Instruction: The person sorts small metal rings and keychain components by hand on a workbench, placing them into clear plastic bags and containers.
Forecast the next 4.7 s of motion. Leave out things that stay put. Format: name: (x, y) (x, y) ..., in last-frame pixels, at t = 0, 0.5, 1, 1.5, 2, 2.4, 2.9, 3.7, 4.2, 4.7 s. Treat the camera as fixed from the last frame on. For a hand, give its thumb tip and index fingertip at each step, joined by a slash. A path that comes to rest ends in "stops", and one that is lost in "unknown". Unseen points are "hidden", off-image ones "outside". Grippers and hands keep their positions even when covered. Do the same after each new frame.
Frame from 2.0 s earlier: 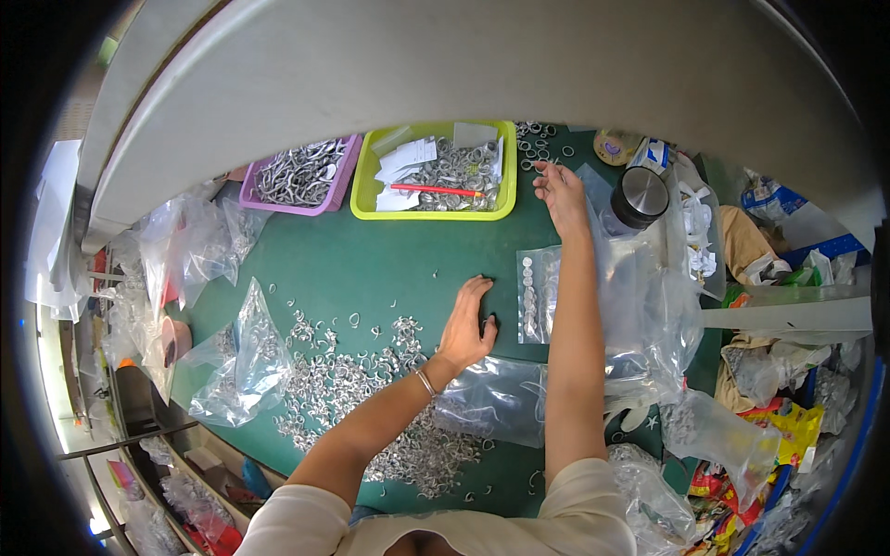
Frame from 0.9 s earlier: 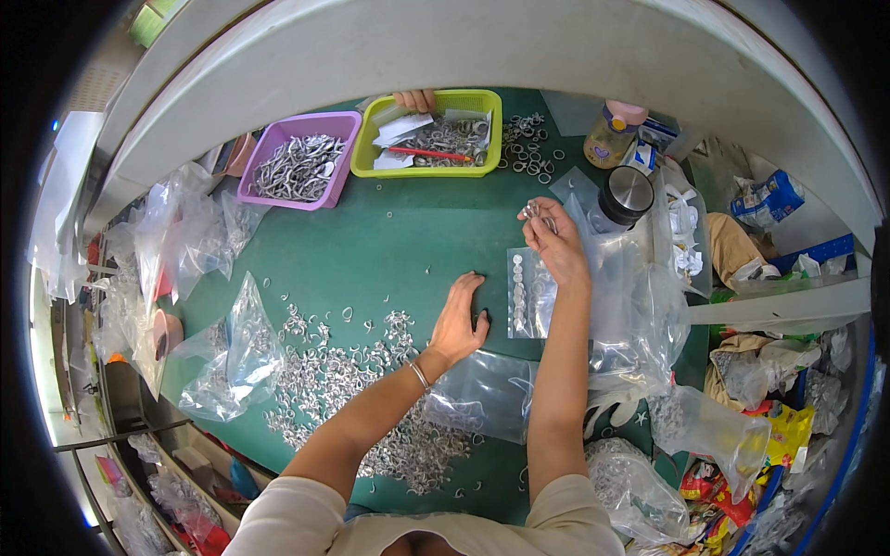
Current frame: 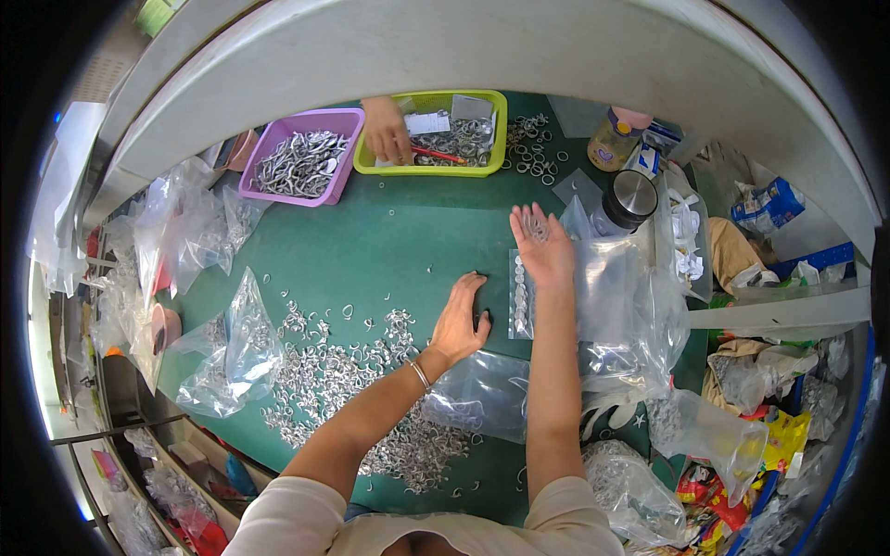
handful of metal rings: (537, 229) (531, 253) (531, 213) (521, 224) (530, 214) (538, 205) (547, 196) stops
right hand: (556, 212)/(532, 205) (537, 223)/(530, 238) (531, 200)/(536, 191) (523, 208)/(529, 199) (530, 179)/(542, 161) (544, 178)/(553, 170) (488, 216)/(500, 193) (488, 252)/(492, 237) (394, 350)/(392, 314) (383, 382)/(378, 351)

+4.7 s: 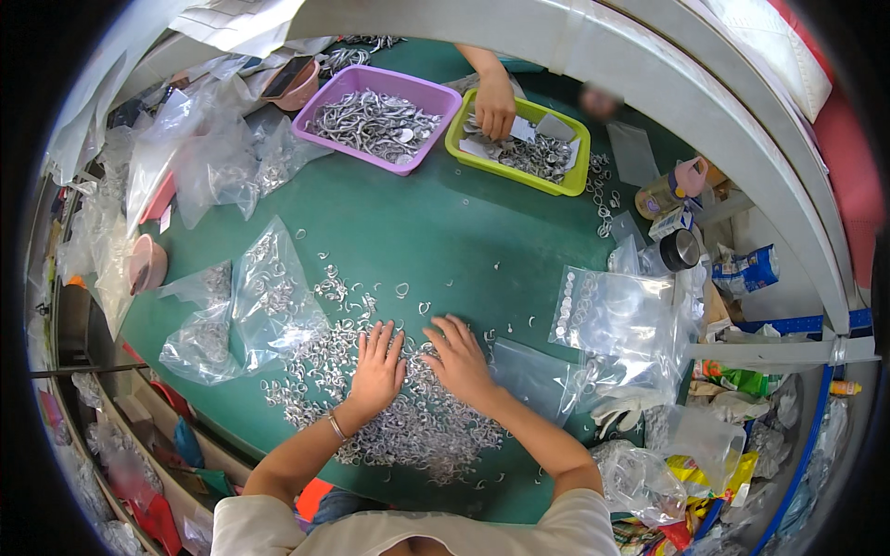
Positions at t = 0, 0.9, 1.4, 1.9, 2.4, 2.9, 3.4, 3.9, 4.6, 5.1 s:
pile of small silver metal parts: (403, 406) (386, 405) (396, 402) (396, 402) (396, 402) (384, 405) (384, 395) (394, 377) (408, 360) (408, 360)
left hand: (403, 362)/(400, 333) (358, 379)/(361, 355) (357, 383)/(361, 357) (355, 383)/(360, 357) (355, 383)/(360, 356) (356, 380)/(361, 353) (359, 377)/(364, 351) (355, 369)/(365, 347) (334, 420)/(337, 407) (394, 396)/(401, 387)
right hand: (421, 368)/(423, 335) (414, 404)/(408, 387) (545, 223)/(553, 204) (546, 209)/(558, 184) (477, 288)/(486, 257) (398, 409)/(403, 372) (399, 432)/(395, 413) (392, 437)/(392, 420) (548, 453)/(551, 453) (463, 456)/(463, 456)

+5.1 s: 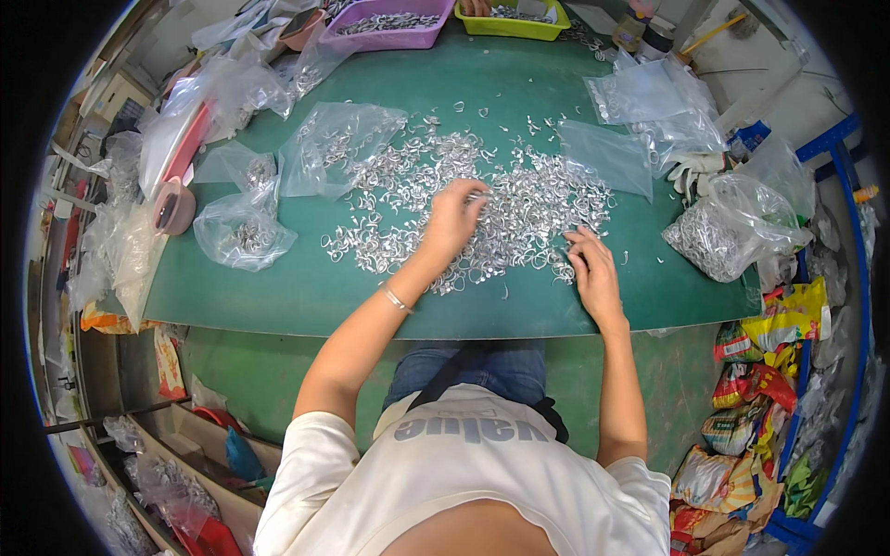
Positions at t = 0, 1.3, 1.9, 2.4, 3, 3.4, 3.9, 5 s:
small metal ring: hidden (495, 220) (500, 248) (505, 254) (506, 258) (506, 259) (506, 263) (597, 241)
left hand: (481, 204)/(486, 188) (473, 234)/(475, 225) (228, 157)/(234, 148) (233, 155)/(237, 153) (222, 158)/(234, 149) (209, 163)/(220, 155) (231, 147)/(235, 142) (461, 158)/(467, 123)
right hand: (575, 253)/(575, 252) (496, 216)/(492, 217) (503, 241)/(495, 239) (504, 249)/(496, 247) (509, 253)/(502, 253) (512, 254)/(504, 253) (511, 258)/(503, 256) (595, 241)/(595, 225)

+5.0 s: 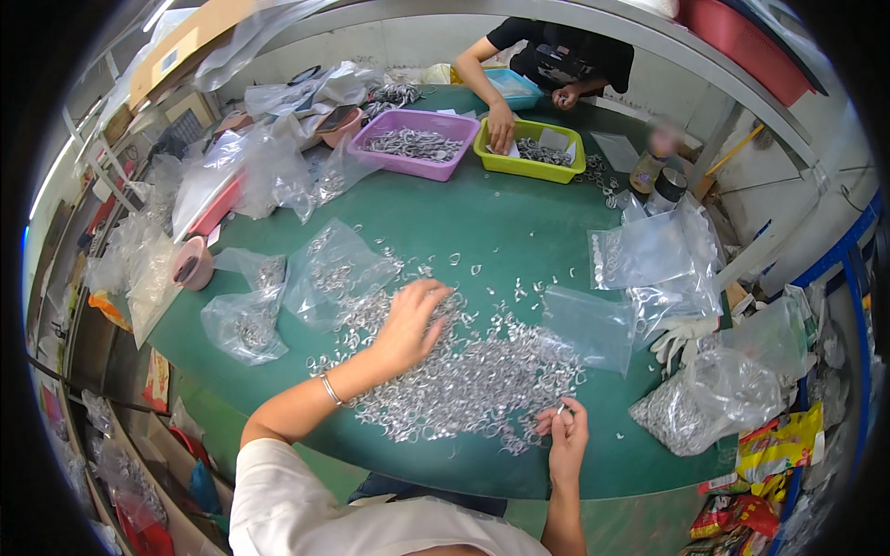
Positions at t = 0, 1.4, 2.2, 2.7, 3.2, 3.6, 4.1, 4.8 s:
small metal ring: (560, 410) hidden hidden hidden hidden (544, 289) (561, 175) hidden
left hand: (440, 321)/(448, 291) (485, 295)/(470, 273) stops
right hand: (557, 412)/(563, 394) (557, 314)/(552, 309) (541, 292)/(541, 282) (541, 293)/(541, 283) (545, 294)/(543, 285) (544, 287)/(544, 280) (557, 192)/(559, 186) (552, 197)/(557, 198)

